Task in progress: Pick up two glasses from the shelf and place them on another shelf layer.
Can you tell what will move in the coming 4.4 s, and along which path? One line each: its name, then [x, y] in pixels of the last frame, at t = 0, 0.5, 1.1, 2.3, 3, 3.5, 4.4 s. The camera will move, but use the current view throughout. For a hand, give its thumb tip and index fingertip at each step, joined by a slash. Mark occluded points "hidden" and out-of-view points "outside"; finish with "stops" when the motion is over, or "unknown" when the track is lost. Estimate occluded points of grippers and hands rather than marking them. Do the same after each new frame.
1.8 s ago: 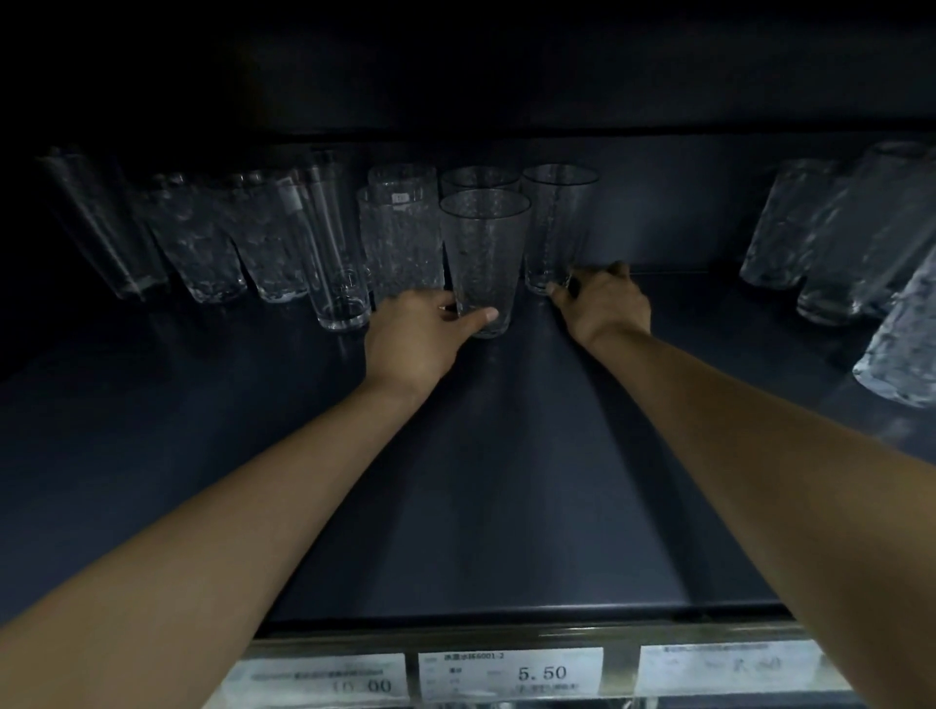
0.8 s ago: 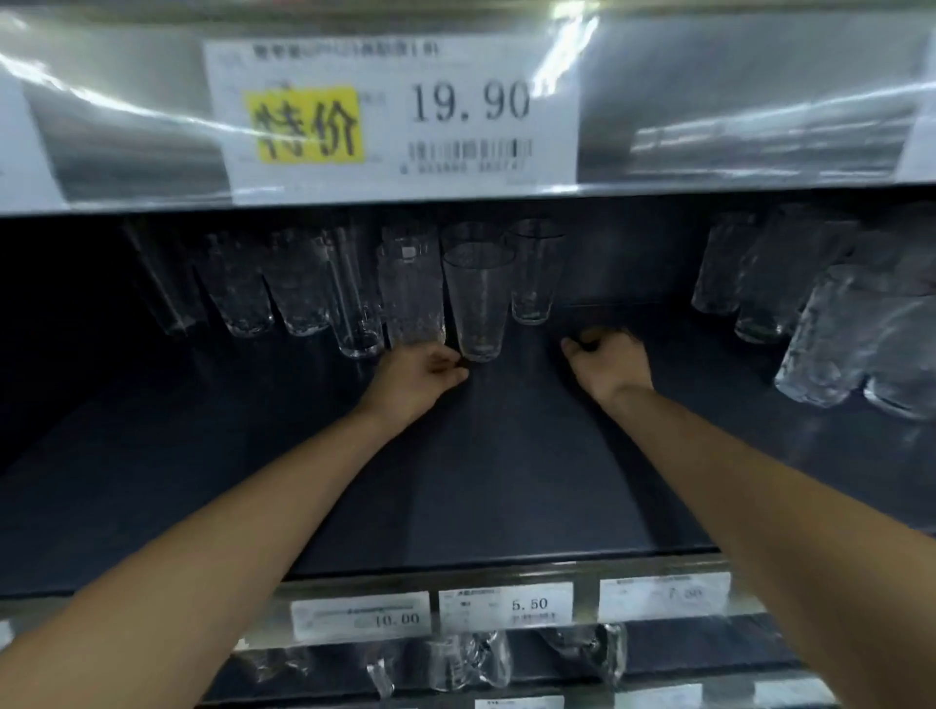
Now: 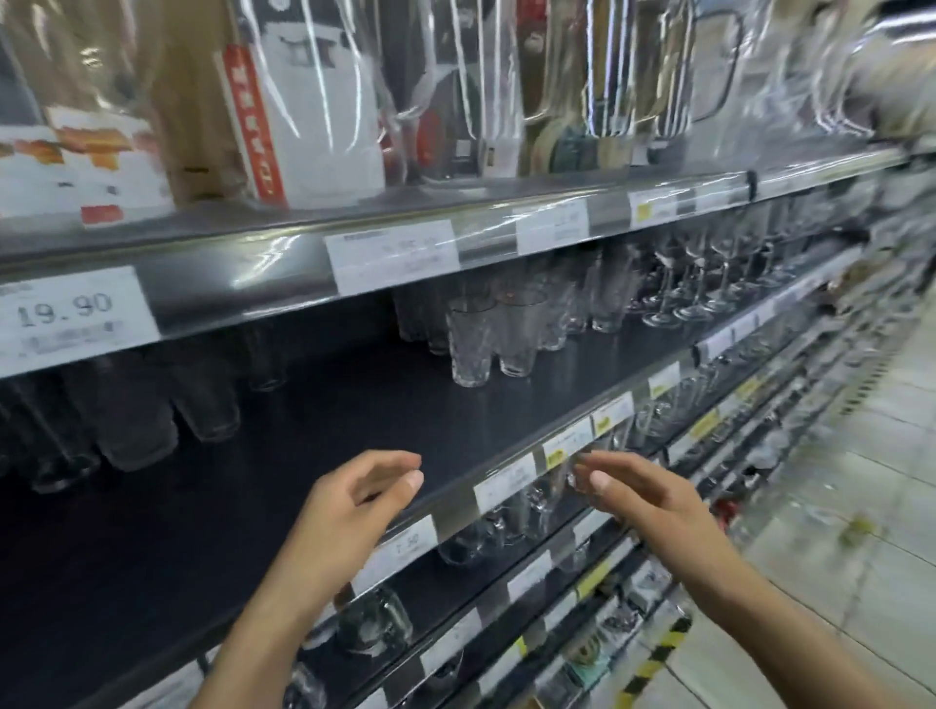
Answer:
honeycomb gold-rimmed glass: [471, 344] [471, 344] [471, 339] [509, 358] [434, 643] outside outside
tapered hammered glass: [613, 289] [613, 289] [625, 289] [643, 319] [540, 474] [366, 571] [260, 454]
left hand: [419, 477]/[427, 463] [539, 382]/[534, 371] [525, 347]/[444, 347] [555, 358]/[510, 335] [523, 577]/[376, 589] outside [23, 582]/outside
right hand: [592, 479]/[574, 458] [717, 379]/[704, 370] [627, 312]/[638, 299] [633, 330]/[629, 309] [588, 483]/[481, 474] [353, 631]/[301, 563] [214, 499]/[239, 438]

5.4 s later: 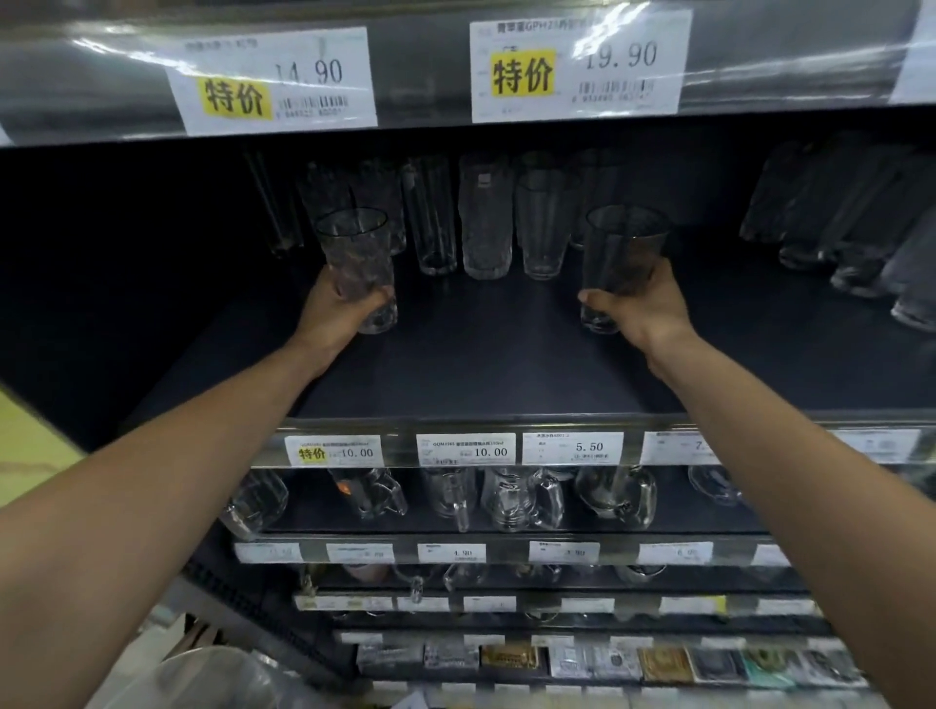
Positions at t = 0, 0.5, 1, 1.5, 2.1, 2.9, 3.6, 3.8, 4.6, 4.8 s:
honeycomb gold-rimmed glass: [360, 269] [362, 264] [368, 242] [374, 230] stops
tapered hammered glass: [619, 268] [619, 261] [618, 237] [614, 225] stops
left hand: [387, 295]/[375, 288] [390, 282]/[356, 268] [385, 260]/[354, 251] [384, 249]/[358, 244] [381, 246]/[358, 240] [381, 247]/[363, 241] [381, 246]/[363, 242] [381, 246]/[362, 244] [371, 310]/[379, 298] [386, 328]/[396, 325]
right hand: [575, 292]/[624, 260] [584, 303]/[625, 275] [591, 274]/[635, 253] [584, 261]/[625, 246] [595, 258]/[622, 253] [597, 259]/[622, 254] [596, 258]/[620, 252] [598, 258]/[622, 253] [618, 304]/[614, 300] [626, 358]/[630, 343]

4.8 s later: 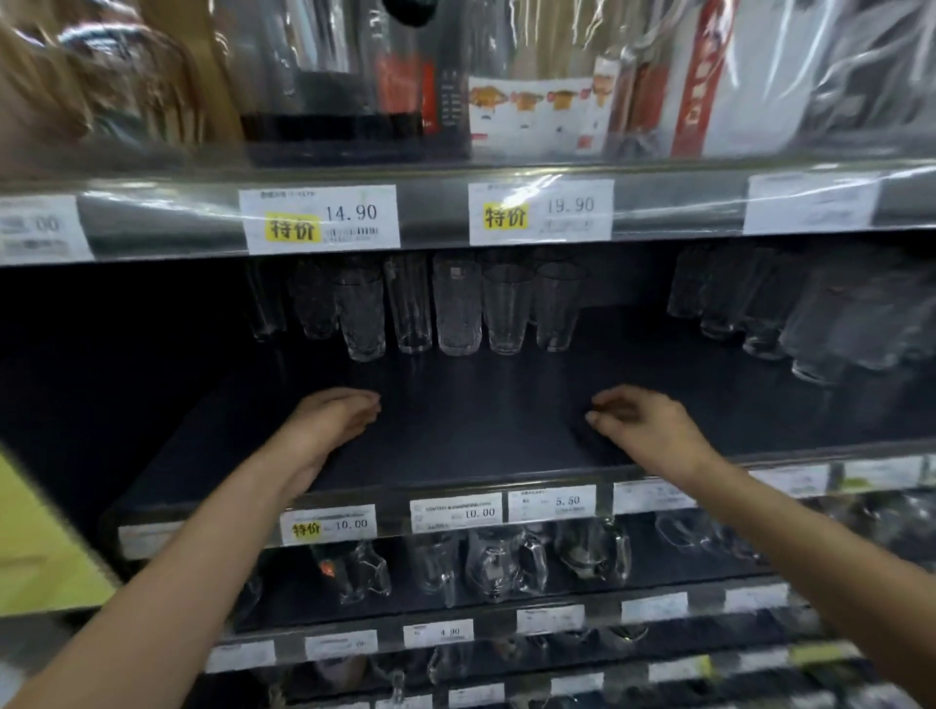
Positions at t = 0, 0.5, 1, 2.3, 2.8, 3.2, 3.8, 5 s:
tapered hammered glass: hidden [836, 331] [836, 331] [827, 332] [815, 330] [843, 344] outside outside
straight faceted clear glass: hidden hidden outside [901, 312] [886, 313] outside outside [775, 572]
left hand: [375, 402]/[384, 399] [610, 467]/[629, 461] outside [872, 344]/[789, 320] [866, 344]/[793, 335] [879, 364]/[831, 337] outside outside
right hand: [588, 418]/[590, 405] [916, 569]/[894, 518] outside outside [924, 311]/outside outside outside outside/[822, 576]

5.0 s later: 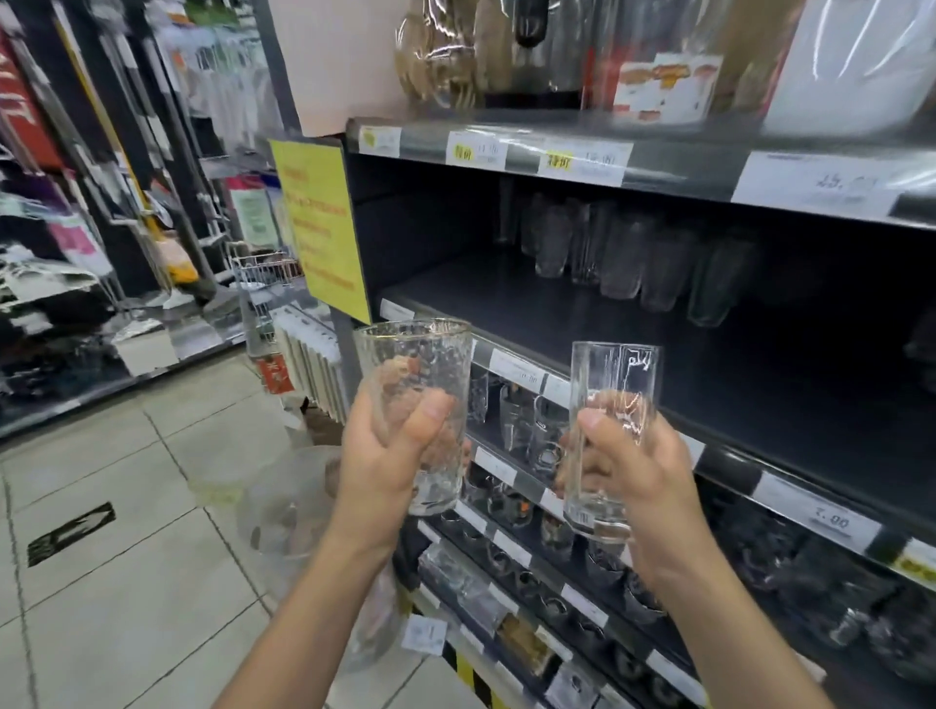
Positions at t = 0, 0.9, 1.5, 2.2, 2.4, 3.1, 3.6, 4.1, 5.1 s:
tapered hammered glass: [418, 415] [484, 281] [577, 315] [639, 315] [643, 306] [645, 294] [647, 288] stops
straight faceted clear glass: [608, 440] [620, 338] [720, 372] [783, 362] [788, 349] [791, 324] [787, 309] [792, 294] [792, 275]
left hand: [451, 391]/[415, 358] [500, 268]/[501, 269] [591, 319]/[587, 298] [660, 332]/[633, 291] [658, 324]/[639, 291] [656, 317]/[642, 293] [653, 316]/[643, 287] [654, 315]/[646, 288] [655, 310]/[650, 283]
right hand: [581, 415]/[578, 402] [596, 313]/[606, 315] [693, 339]/[721, 343] [738, 344]/[789, 339] [735, 350]/[787, 336] [729, 343]/[788, 333] [730, 323]/[791, 322] [748, 324]/[802, 312] [744, 300]/[793, 302]

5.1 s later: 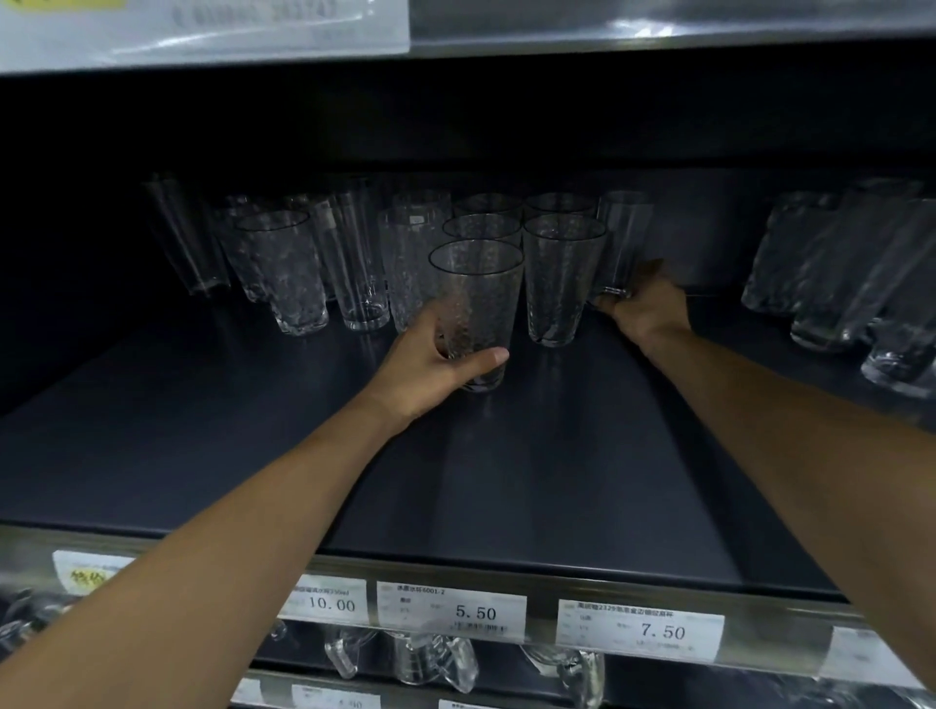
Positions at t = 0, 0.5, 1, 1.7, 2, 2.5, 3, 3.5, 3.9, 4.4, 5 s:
left hand: [509, 354]/[474, 306] [509, 354]/[473, 306] [512, 353]/[477, 305] [467, 396]/[460, 341] [452, 433]/[464, 437] outside outside outside outside outside outside
right hand: [583, 291]/[626, 277] [591, 291]/[622, 288] [587, 292]/[620, 287] [645, 375]/[657, 370] [732, 490]/[745, 471] unknown

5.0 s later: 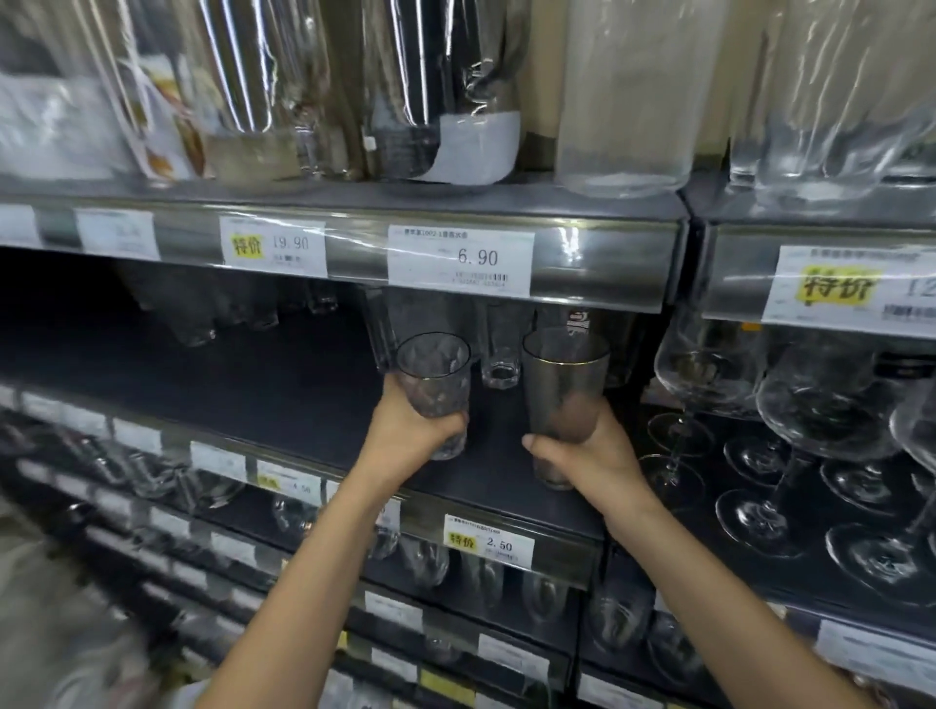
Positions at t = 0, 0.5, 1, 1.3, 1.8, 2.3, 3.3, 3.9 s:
honeycomb gold-rimmed glass: [436, 395] [107, 572] outside outside outside outside outside outside
tall hammered gold-rimmed glass: [563, 405] [297, 504] outside outside outside outside [39, 288] [78, 269]
left hand: [462, 420]/[443, 395] [146, 550]/[99, 502] outside outside outside outside outside outside
right hand: [526, 441]/[550, 412] [253, 538]/[280, 491] outside outside outside outside [11, 305]/[66, 290] [61, 300]/[104, 284]

